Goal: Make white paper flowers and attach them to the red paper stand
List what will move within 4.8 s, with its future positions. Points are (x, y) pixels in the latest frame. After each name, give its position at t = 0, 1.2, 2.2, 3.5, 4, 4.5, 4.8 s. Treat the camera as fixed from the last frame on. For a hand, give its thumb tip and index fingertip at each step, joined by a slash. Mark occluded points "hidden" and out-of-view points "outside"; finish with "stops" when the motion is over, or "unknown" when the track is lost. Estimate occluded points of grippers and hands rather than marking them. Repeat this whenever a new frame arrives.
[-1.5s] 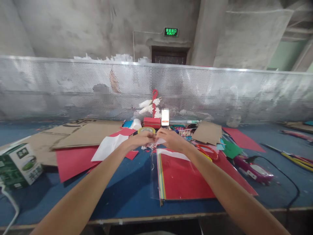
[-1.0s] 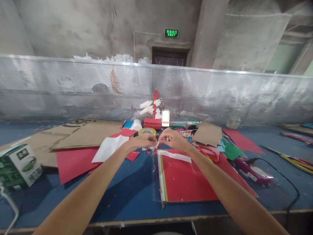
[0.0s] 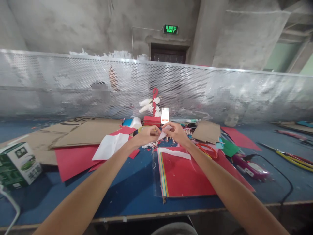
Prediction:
small folded white paper piece: (163, 134) (156, 137) (155, 134) (155, 137) (157, 138) stops
left hand: (159, 140)/(161, 136) (155, 132)/(155, 130) (158, 129)/(156, 130) (155, 131)/(157, 132) (155, 135)/(159, 133) (157, 137)/(157, 139) (156, 138)/(156, 139)
right hand: (163, 130)/(163, 129) (157, 134)/(156, 134) (156, 139)/(154, 138) (157, 137)/(155, 139) (158, 138)/(158, 139) (159, 140)/(159, 141) (158, 142)/(157, 137)

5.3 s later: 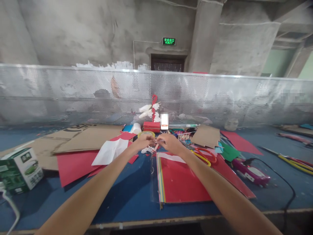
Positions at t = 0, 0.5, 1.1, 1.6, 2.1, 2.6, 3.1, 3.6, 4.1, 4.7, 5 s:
right hand: (158, 143)/(156, 142) (157, 141)/(156, 141) (158, 140)/(157, 141) (159, 138)/(158, 140) (159, 137)/(160, 143) (157, 142)/(157, 142) (157, 139)/(161, 148) (157, 141)/(157, 142) (156, 141)/(157, 146) (157, 139)/(161, 146) (157, 141)/(160, 147)

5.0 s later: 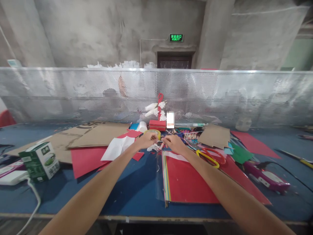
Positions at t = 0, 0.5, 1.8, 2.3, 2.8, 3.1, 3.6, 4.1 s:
white tissue paper strip: (176, 157) (176, 157) (176, 154) (167, 144) (163, 139) (164, 140) (164, 138) (163, 138)
left hand: (158, 141)/(157, 142) (157, 140)/(157, 142) (165, 146)/(165, 142) (160, 140)/(160, 136) (160, 140)/(162, 140) (162, 141)/(161, 143) (163, 140)/(159, 141) (163, 139)/(160, 141)
right hand: (162, 139)/(165, 145) (162, 139)/(164, 145) (168, 149)/(168, 148) (166, 145)/(165, 140) (166, 141)/(166, 140) (166, 138)/(166, 138) (163, 138)/(164, 136) (163, 138)/(164, 135)

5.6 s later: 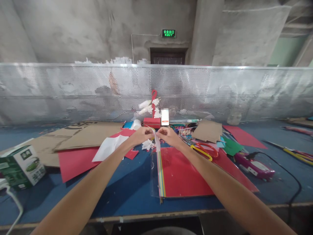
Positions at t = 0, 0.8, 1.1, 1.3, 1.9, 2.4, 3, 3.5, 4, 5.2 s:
white tissue paper strip: (156, 138) (155, 137) (154, 136) (154, 131) (151, 131) (144, 128) (152, 132) (157, 137) stops
thin white tissue strip: hidden hidden hidden hidden (161, 133) (170, 129) (177, 150) stops
left hand: (155, 136)/(153, 138) (157, 137)/(154, 137) (154, 137)/(154, 136) (155, 137)/(154, 138) (145, 133)/(145, 133) (144, 126)/(143, 129) (154, 130)/(154, 126) (160, 136)/(156, 133) (159, 135)/(155, 132) (157, 135)/(155, 130)
right hand: (156, 134)/(158, 135) (156, 137)/(157, 137) (158, 137)/(159, 137) (156, 137)/(158, 137) (164, 134)/(165, 135) (171, 127)/(172, 126) (171, 138)/(171, 136) (158, 133)/(159, 132) (159, 133)/(160, 132) (158, 132)/(162, 130)

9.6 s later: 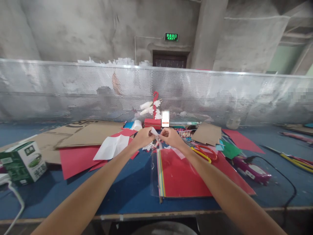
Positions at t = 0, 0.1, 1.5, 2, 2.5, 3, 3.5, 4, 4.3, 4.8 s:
white tissue paper strip: (156, 135) (156, 135) (152, 131) (157, 136) (158, 140) (157, 142) (159, 140) (161, 137) (160, 136) (162, 133)
thin white tissue strip: hidden hidden (178, 150) (183, 160) stops
left hand: (155, 136)/(155, 136) (153, 136)/(154, 136) (152, 130)/(151, 130) (157, 133)/(157, 133) (157, 139)/(158, 136) (157, 142)/(155, 144) (157, 142)/(155, 142) (157, 143)/(156, 143) (157, 142)/(157, 141) (157, 141)/(161, 137)
right hand: (158, 136)/(162, 137) (159, 136)/(162, 137) (174, 149)/(174, 148) (159, 137)/(159, 135) (158, 140)/(159, 137) (157, 146)/(159, 141) (160, 141)/(156, 141) (159, 137)/(159, 138) (160, 134)/(160, 136) (162, 133)/(162, 134)

